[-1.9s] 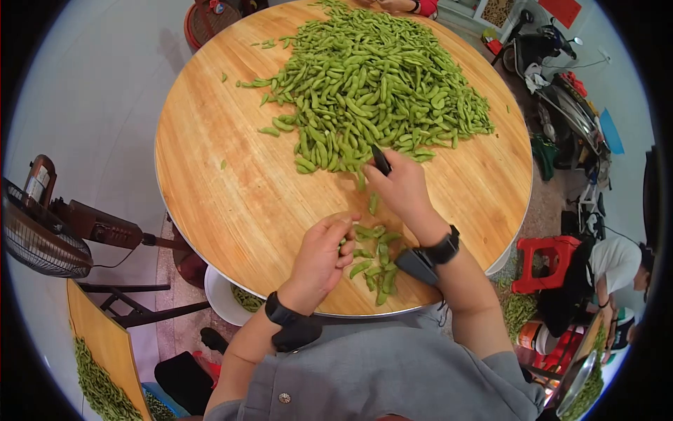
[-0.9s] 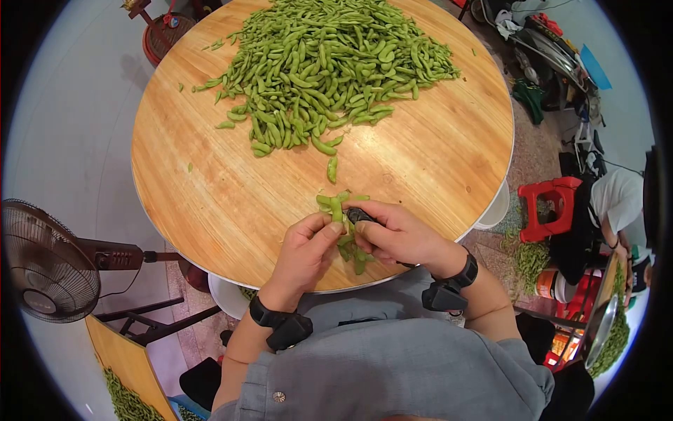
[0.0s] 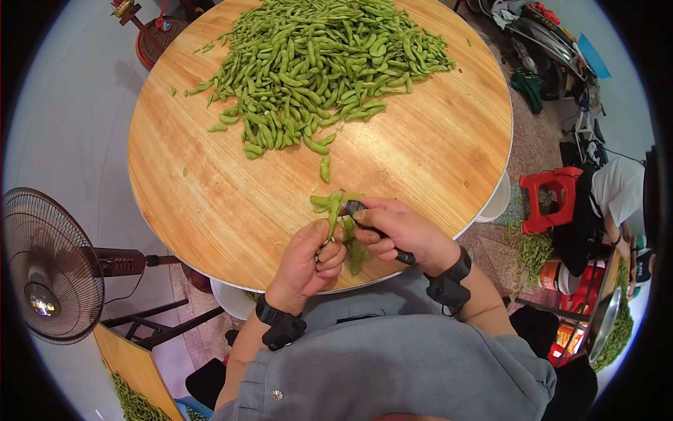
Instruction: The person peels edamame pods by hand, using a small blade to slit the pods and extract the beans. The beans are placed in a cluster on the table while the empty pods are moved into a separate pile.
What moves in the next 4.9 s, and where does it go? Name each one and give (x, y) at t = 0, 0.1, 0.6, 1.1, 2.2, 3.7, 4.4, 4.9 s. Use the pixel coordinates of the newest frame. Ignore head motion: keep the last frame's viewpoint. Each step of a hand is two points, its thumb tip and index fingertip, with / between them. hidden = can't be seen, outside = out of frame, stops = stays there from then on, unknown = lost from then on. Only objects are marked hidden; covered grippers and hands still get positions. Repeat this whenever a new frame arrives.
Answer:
small black utility knife: (363, 215) (363, 208) (365, 208) (358, 200) (356, 190) (357, 185) (366, 186) (359, 217)
green edamame pod: (333, 216) (342, 217) (344, 226) (340, 226) (339, 216) hidden hidden hidden
green edamame pod: (314, 146) (314, 146) (314, 146) (314, 146) (314, 146) (314, 146) (341, 221) (334, 211)
handful of shelled green beans: (321, 254) (328, 254) (332, 254) (336, 253) (340, 243) (297, 237) (319, 237) (325, 252)
left hand: (322, 221)/(337, 235) (332, 224)/(344, 238) (332, 219)/(348, 247) (337, 216)/(349, 240) (339, 214)/(355, 228) (293, 213)/(300, 220) (318, 207)/(334, 217) (330, 223)/(343, 232)
right hand: (359, 217)/(343, 217) (353, 213)/(345, 216) (359, 221)/(354, 224) (343, 211)/(347, 219) (337, 202)/(348, 202) (342, 198)/(352, 194) (353, 203)/(351, 201) (357, 228)/(339, 208)

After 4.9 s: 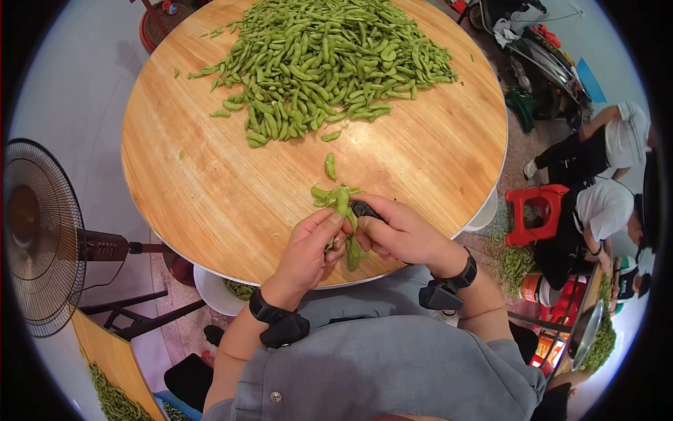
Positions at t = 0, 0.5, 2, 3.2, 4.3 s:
small black utility knife: (366, 212) (366, 223) (377, 206) (362, 192) (375, 203)
green edamame pod: (342, 204) (346, 220) (361, 226) (340, 208) (342, 216)
left hand: (337, 215)/(349, 225) (347, 234)/(346, 238) (357, 224)/(362, 240) (336, 215)/(343, 222) (323, 209)/(333, 222)
right hand: (364, 222)/(345, 201) (364, 235)/(341, 211) (372, 221)/(354, 214) (354, 198)/(364, 196) (354, 213)/(357, 208)

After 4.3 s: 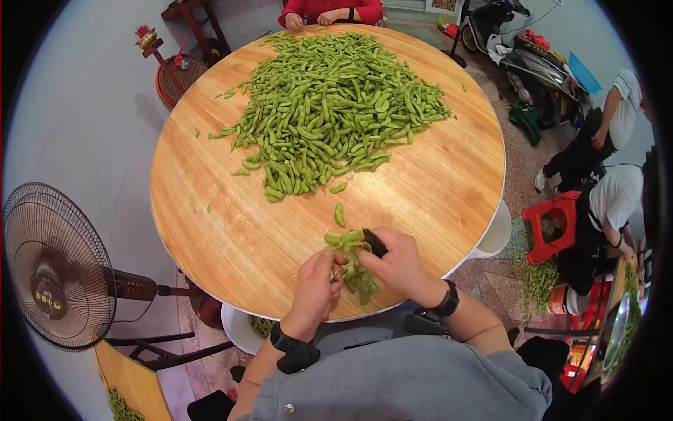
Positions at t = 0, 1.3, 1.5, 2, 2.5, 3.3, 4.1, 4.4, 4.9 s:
small black utility knife: (374, 243) (326, 174) (345, 181) (374, 247) (377, 268) (375, 272) (380, 253) (377, 251) (370, 246)
green edamame pod: hidden hidden (328, 184) (353, 255) (357, 265) (357, 267) (366, 267) (366, 271) (354, 260)
handful of shelled green beans: hidden (312, 276) (318, 273) hidden hidden hidden hidden (351, 292) (351, 281)
left hand: (332, 252)/(342, 262) (305, 250)/(316, 259) (315, 246)/(329, 244) (339, 255)/(349, 262) (362, 275)/(366, 282) (354, 276)/(359, 287) (373, 270)/(375, 282) (361, 264)/(370, 284) (351, 258)/(363, 268)
right hand: (357, 253)/(360, 249) (322, 185)/(331, 180) (335, 191)/(344, 184) (368, 252)/(358, 242) (378, 275)/(360, 265) (378, 269)/(363, 271) (376, 268)/(366, 267) (377, 263)/(364, 262) (363, 259)/(361, 255)

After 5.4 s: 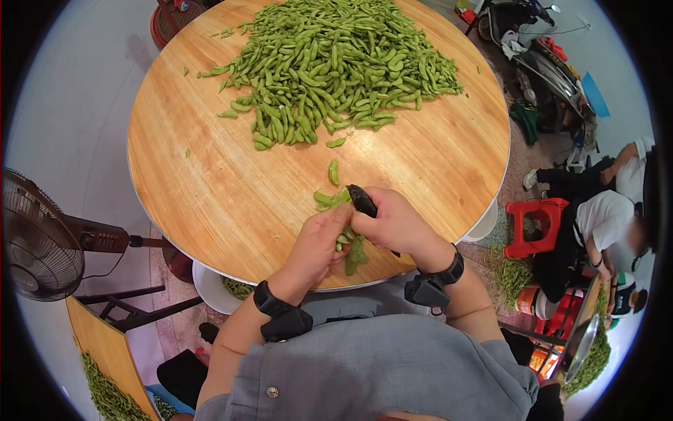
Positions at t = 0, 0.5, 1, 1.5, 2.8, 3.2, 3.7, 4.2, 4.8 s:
small black utility knife: (363, 201) (366, 190) (365, 206) (375, 207) (390, 201) (363, 154) (363, 156) (380, 195) (368, 227)
green edamame pod: (348, 226) (345, 205) (345, 215) hidden hidden hidden hidden hidden hidden
short green edamame pod: (335, 143) (335, 143) (335, 143) (335, 143) (335, 143) (335, 143) (342, 163) (356, 203) (349, 232)
handful of shelled green beans: (342, 242) (342, 240) (342, 256) hidden (305, 287) (292, 299) hidden hidden hidden
left hand: (342, 204)/(355, 225) (342, 212)/(354, 223) (349, 226)/(356, 231) (335, 221)/(340, 227) (315, 271)/(319, 279) (285, 276)/(298, 275) (276, 246)/(300, 237) (284, 247)/(306, 235) (317, 247)/(328, 269)
right hand: (351, 216)/(354, 220) (352, 202)/(357, 207) (346, 213)/(347, 220) (361, 210)/(374, 202) (373, 207)/(379, 209) (357, 164)/(360, 159) (355, 166)/(358, 166) (361, 204)/(360, 201) (351, 242)/(351, 238)

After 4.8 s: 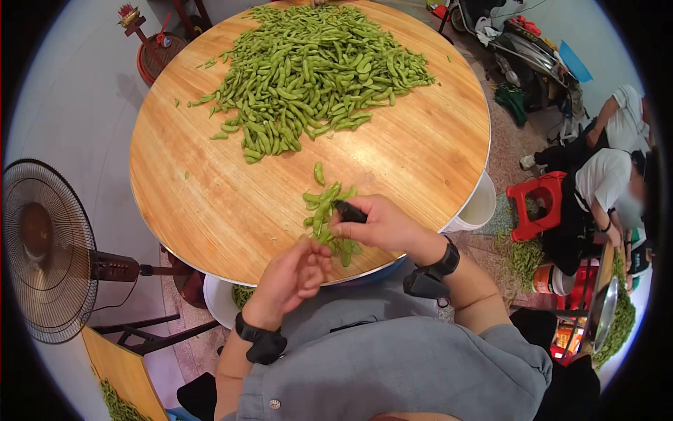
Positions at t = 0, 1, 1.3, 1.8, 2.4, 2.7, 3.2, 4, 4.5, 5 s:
small black utility knife: (351, 213) (354, 214) (353, 211) (356, 200) (353, 211) (355, 204) (341, 139) (346, 170) (349, 209) (343, 214)
green edamame pod: hidden hidden hidden hidden hidden hidden hidden (332, 191) (326, 201) (326, 211)
left hand: (307, 238)/(320, 258) (334, 215)/(336, 215) (330, 216)/(335, 217) (326, 216)/(333, 224) (337, 226)/(339, 234) (329, 221)/(341, 221) (306, 221)/(316, 214) (329, 204)/(337, 207) (324, 212)/(332, 215) (324, 224)/(330, 225)
right hand: (336, 228)/(337, 225) (353, 219)/(341, 200) (355, 218)/(332, 204) (344, 211)/(344, 216) (345, 226)/(344, 227) (346, 216)/(343, 219) (335, 151)/(344, 149) (335, 180)/(339, 189) (348, 214)/(333, 199) (342, 223)/(322, 206)

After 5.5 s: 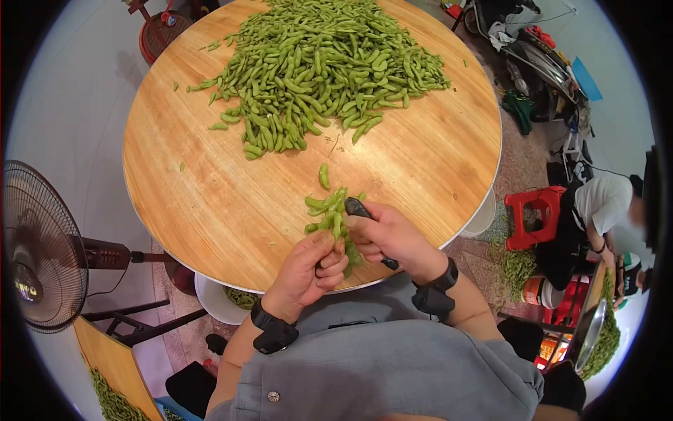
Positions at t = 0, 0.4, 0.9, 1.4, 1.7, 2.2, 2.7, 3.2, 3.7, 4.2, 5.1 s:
small black utility knife: (361, 214) (364, 218) (365, 220) (372, 195) (356, 212) (338, 222) (362, 171) (357, 174) (357, 223) (358, 228) (360, 232)
green edamame pod: (338, 226) (341, 228) (338, 219) (336, 224) (322, 220) (324, 223) (324, 216) hidden hidden hidden hidden
green edamame pod: (359, 134) (359, 134) (359, 134) (359, 134) (359, 134) (359, 134) (359, 134) (343, 185) (334, 212) (339, 222) (345, 245)
left hand: (328, 237)/(336, 249) (347, 239)/(354, 237) (338, 222)/(348, 222) (331, 226)/(344, 216) (309, 219)/(319, 202) (319, 216)/(326, 223) (300, 219)/(309, 225) (307, 215)/(321, 220) (331, 222)/(341, 225) (335, 234)/(337, 235) (353, 244)/(344, 251)
right hand: (350, 222)/(340, 224) (352, 229)/(353, 236) (351, 229)/(359, 223) (362, 203)/(369, 204) (347, 224)/(359, 217) (324, 231)/(328, 232) (349, 183)/(359, 170) (344, 184)/(344, 189) (354, 231)/(340, 216) (357, 237)/(337, 216) (357, 245)/(351, 247)

